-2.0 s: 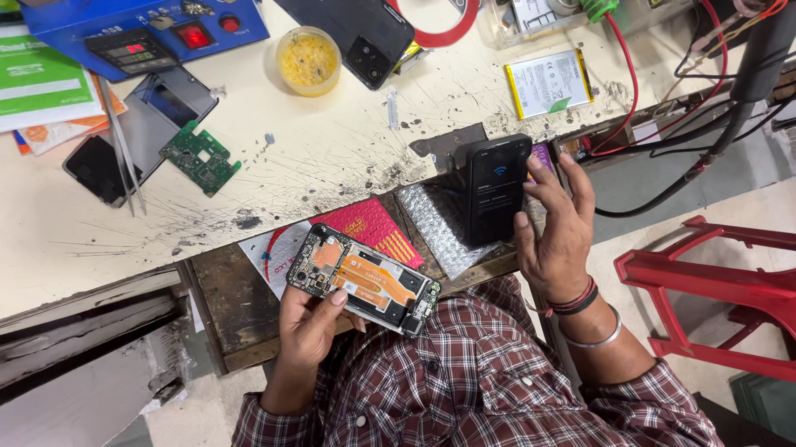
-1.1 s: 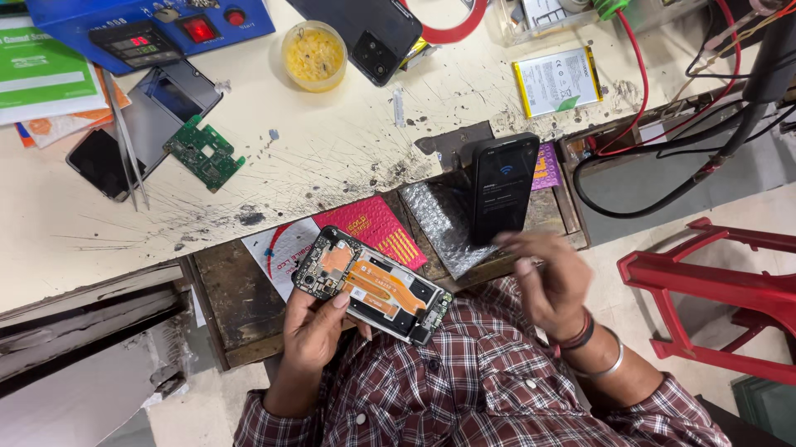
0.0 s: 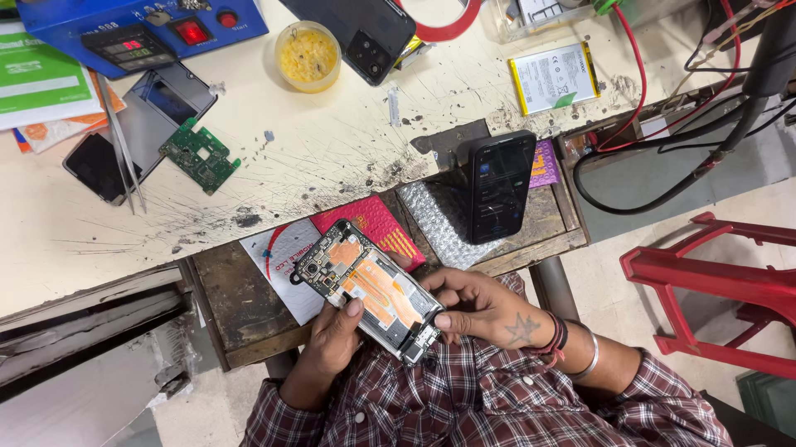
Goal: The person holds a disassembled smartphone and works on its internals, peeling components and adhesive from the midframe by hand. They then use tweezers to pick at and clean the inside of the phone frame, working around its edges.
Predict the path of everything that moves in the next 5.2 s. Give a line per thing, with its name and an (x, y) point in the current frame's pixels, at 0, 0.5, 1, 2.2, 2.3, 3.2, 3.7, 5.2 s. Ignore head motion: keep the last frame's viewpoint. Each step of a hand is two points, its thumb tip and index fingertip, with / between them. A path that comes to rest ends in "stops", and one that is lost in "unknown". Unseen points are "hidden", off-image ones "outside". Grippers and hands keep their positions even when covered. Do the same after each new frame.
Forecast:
disassembled smartphone with orange flex cables: (371, 291) (368, 289) (364, 287) (362, 292) (362, 297) (355, 299) (355, 297) (368, 288)
black smartphone with lit screen: (500, 186) (500, 186) (500, 186) (500, 186) (500, 186) (500, 186) (500, 186) (584, 145)
small thin metal blade: (393, 106) (393, 106) (393, 106) (393, 106) (393, 106) (399, 113) (402, 117) (417, 110)
left hand: (356, 302)/(366, 270) (349, 300)/(359, 268) (345, 308)/(343, 286) (317, 327)/(346, 238) (318, 332)/(338, 242) (319, 331)/(342, 248) (320, 327)/(341, 246) (336, 312)/(349, 243)
right hand: (438, 321)/(417, 296) (436, 323)/(414, 296) (431, 325)/(407, 297) (444, 302)/(431, 275) (447, 301)/(434, 279) (434, 126)/(434, 119) (440, 117)/(417, 104) (534, 219)/(628, 114)

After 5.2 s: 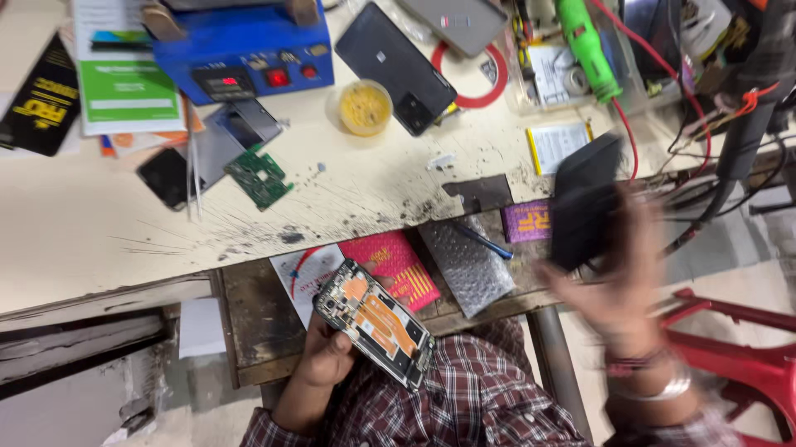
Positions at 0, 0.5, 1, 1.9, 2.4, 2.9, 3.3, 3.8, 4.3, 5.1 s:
disassembled smartphone with orange flex cables: (373, 323) (377, 319) (379, 323) (388, 314) (402, 289) stops
small thin metal blade: (442, 161) (442, 161) (442, 161) (446, 170) (437, 223) (427, 284) (413, 292) (406, 291) stops
left hand: (341, 342)/(358, 277) (345, 332)/(365, 267) (345, 338)/(368, 270) (354, 333)/(375, 268) (365, 311)/(391, 229) (371, 319)/(394, 239) stops

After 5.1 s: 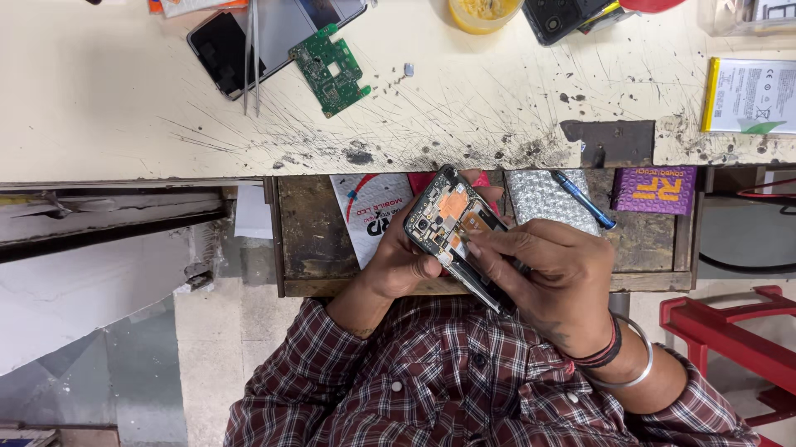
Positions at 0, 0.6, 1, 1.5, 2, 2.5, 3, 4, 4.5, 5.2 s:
disassembled smartphone with orange flex cables: (463, 237) (461, 239) (460, 237) (459, 236) (460, 236) (456, 233) (456, 233) (452, 229) (449, 230) (439, 235)
small thin metal blade: (465, 238) (466, 240) (469, 242) (474, 247) (475, 250) (479, 252) (482, 254) (488, 257) (490, 244) (488, 233)
left hand: (434, 265)/(470, 175) (433, 266)/(468, 175) (434, 264)/(468, 173) (429, 263)/(465, 172) (427, 265)/(465, 173) (418, 263)/(459, 170) (417, 265)/(458, 169) (411, 263)/(447, 163) (425, 274)/(428, 173) (426, 302)/(399, 199)
right hand: (480, 249)/(480, 233) (482, 255)/(481, 235) (486, 257)/(485, 239) (491, 262)/(490, 244) (494, 267)/(491, 249) (495, 269)/(493, 251) (501, 272)/(497, 253) (505, 276)/(506, 263) (502, 261)/(505, 248) (497, 248)/(504, 240)

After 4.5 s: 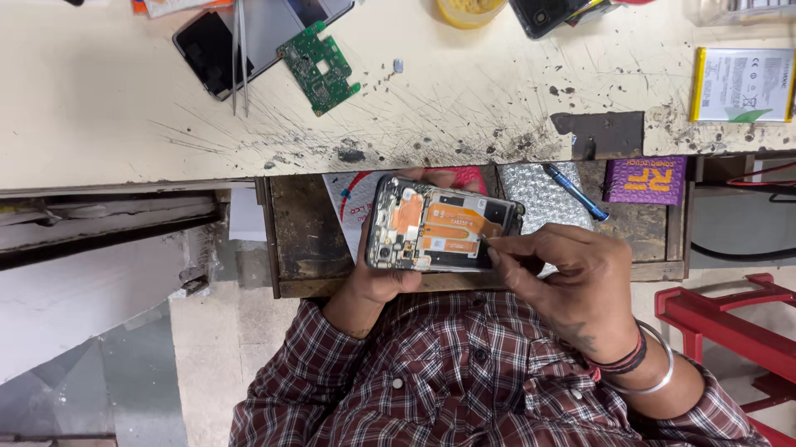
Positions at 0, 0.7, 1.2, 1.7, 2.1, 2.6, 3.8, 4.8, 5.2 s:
disassembled smartphone with orange flex cables: (444, 226) (434, 232) (430, 230) (430, 232) (429, 235) (427, 230) (479, 232) (485, 232) (486, 237)
small thin metal blade: (485, 240) (483, 229) (479, 229) (478, 231) (477, 233) (478, 227) hidden (510, 208) (518, 210)
left hand: (421, 271)/(421, 170) (423, 298)/(393, 196) (404, 314)/(400, 203) (392, 320)/(398, 217) (387, 316)/(402, 220) (331, 283)/(375, 204) (472, 243)/(481, 221) (475, 255)/(479, 221) (473, 257)/(478, 226)
right hand: (498, 256)/(500, 243) (492, 243)/(499, 234) (492, 241)/(494, 233) (491, 244)/(491, 234) (490, 245)/(488, 236) (492, 239)/(489, 230) (541, 221)/(550, 218) (524, 223)/(530, 206) (529, 224)/(535, 212)

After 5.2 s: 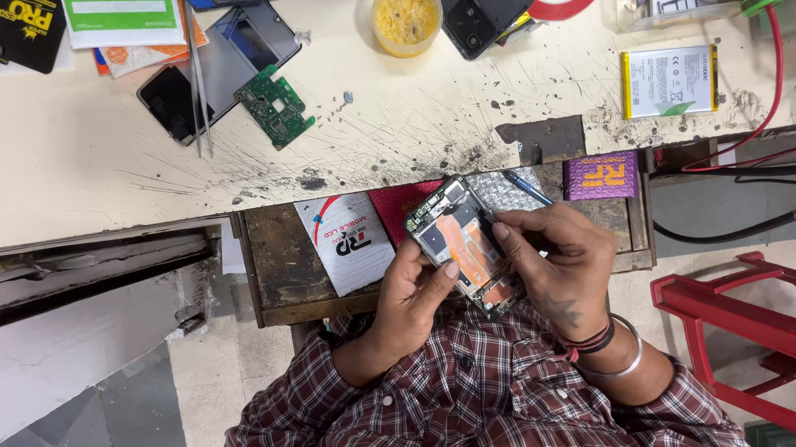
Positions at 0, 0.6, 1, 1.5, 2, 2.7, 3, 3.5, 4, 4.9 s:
small thin metal blade: (490, 216) (498, 222) (485, 226) (481, 223) (481, 223) (479, 223) (478, 223) (477, 223) (475, 225) (477, 230)
left hand: (453, 266)/(455, 236) (455, 276)/(460, 253) (455, 276)/(461, 256) (454, 275)/(458, 256) (455, 275)/(460, 256) (456, 273)/(460, 258) (454, 273)/(456, 260) (453, 271)/(457, 256) (452, 269)/(456, 250) (446, 266)/(450, 245)
right hand: (502, 229)/(505, 216) (506, 232)/(510, 221) (500, 235)/(504, 223) (495, 230)/(499, 218) (492, 233)/(498, 219) (488, 235)/(495, 218) (489, 235)/(494, 219) (488, 235)/(493, 217) (487, 239)/(491, 221) (489, 241)/(492, 225)

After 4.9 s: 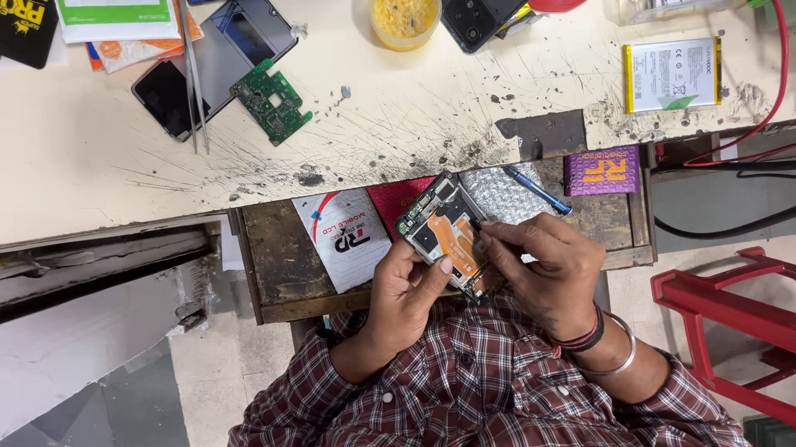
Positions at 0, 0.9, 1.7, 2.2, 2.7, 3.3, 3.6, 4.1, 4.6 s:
small thin metal blade: (476, 226) (478, 231) (480, 236) (482, 239) stops
left hand: (446, 263)/(449, 242) (438, 258)/(440, 237) (437, 257)/(439, 238) (435, 257)/(436, 238) (435, 256)/(437, 240) (436, 256)/(437, 237) stops
right hand: (489, 237)/(492, 221) (488, 243)/(491, 225) (491, 248)/(491, 231) (492, 251)/(493, 235) stops

